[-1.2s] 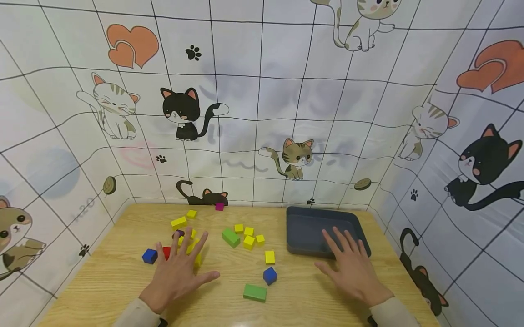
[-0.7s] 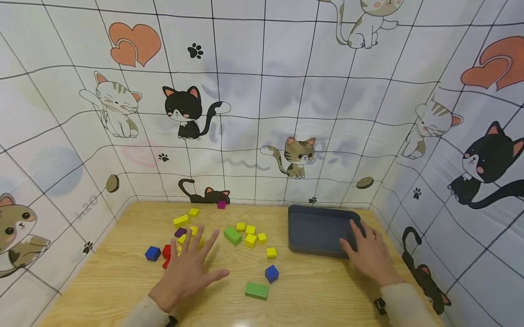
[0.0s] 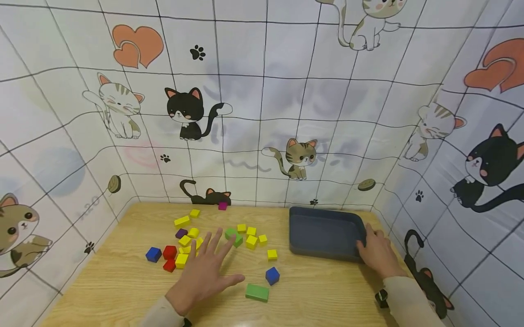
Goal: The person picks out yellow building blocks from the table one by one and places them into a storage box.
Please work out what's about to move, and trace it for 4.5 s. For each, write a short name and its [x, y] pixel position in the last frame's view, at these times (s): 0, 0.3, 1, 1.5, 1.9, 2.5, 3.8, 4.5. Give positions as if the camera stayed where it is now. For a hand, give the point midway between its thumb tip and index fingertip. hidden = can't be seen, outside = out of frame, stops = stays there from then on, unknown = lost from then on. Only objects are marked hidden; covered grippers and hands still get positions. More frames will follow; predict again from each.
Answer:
yellow cube: [273, 254] [273, 254] [273, 254] [273, 254] [273, 254] [273, 255] [311, 244] hidden
left hand: [241, 257] [246, 259] [263, 259] [278, 255] [284, 254] [280, 259] [317, 248] [329, 250]

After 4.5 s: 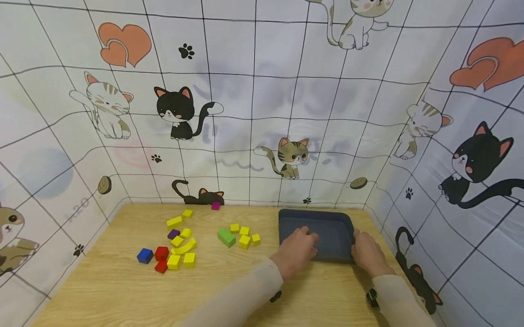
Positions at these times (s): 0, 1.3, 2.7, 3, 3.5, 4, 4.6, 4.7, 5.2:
yellow cube: [245, 242] [245, 242] [247, 242] [247, 241] [254, 234] [277, 226] [294, 222] [293, 225] [291, 229]
left hand: [321, 249] [249, 238] [253, 244] [254, 243] [261, 236] [283, 227] [299, 224] [298, 225] [288, 223]

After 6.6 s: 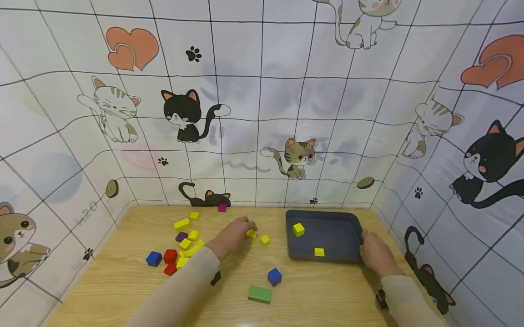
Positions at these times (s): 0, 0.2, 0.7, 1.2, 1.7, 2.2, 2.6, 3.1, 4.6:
yellow cube: [251, 233] [250, 233] [253, 229] [265, 226] [287, 231] [304, 240] [309, 244] stops
left hand: [257, 235] [255, 236] [259, 232] [272, 229] [293, 232] [310, 241] [316, 246] [311, 243] [272, 243]

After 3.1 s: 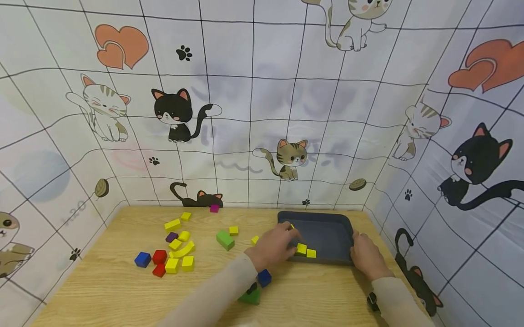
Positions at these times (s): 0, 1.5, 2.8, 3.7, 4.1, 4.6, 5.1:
small yellow cube: [255, 240] [256, 240] [263, 238] [286, 236] [291, 243] [286, 249] [286, 251]
left hand: [302, 245] [263, 244] [270, 242] [292, 240] [297, 246] [297, 248] [276, 243]

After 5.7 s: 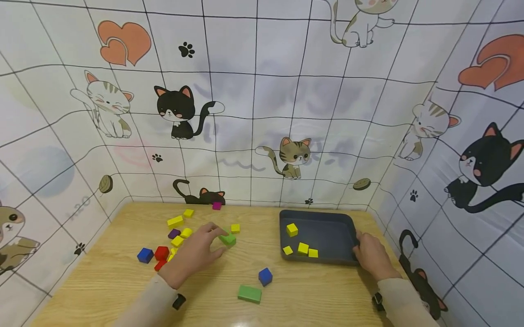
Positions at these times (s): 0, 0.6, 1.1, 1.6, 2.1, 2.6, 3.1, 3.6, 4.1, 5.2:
yellow cube: [189, 260] [189, 260] [191, 258] [194, 256] [203, 253] [216, 248] [242, 245] [269, 240] [287, 233] [287, 235]
left hand: [229, 245] [200, 259] [199, 262] [202, 260] [212, 256] [226, 252] [251, 249] [278, 243] [293, 237] [293, 237]

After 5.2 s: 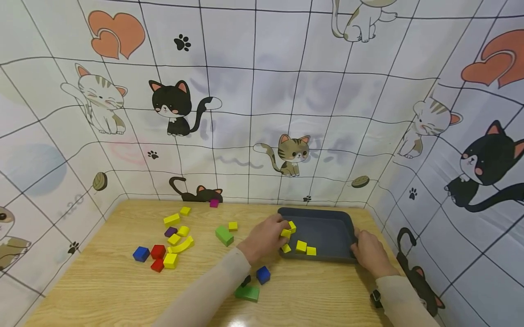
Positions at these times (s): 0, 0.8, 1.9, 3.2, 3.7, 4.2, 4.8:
long yellow rectangular block: [172, 219] [172, 219] [174, 218] [176, 220] [182, 217] [199, 218] [227, 221]
left hand: [292, 235] [246, 220] [181, 219] [180, 220] [187, 218] [204, 219] [233, 222]

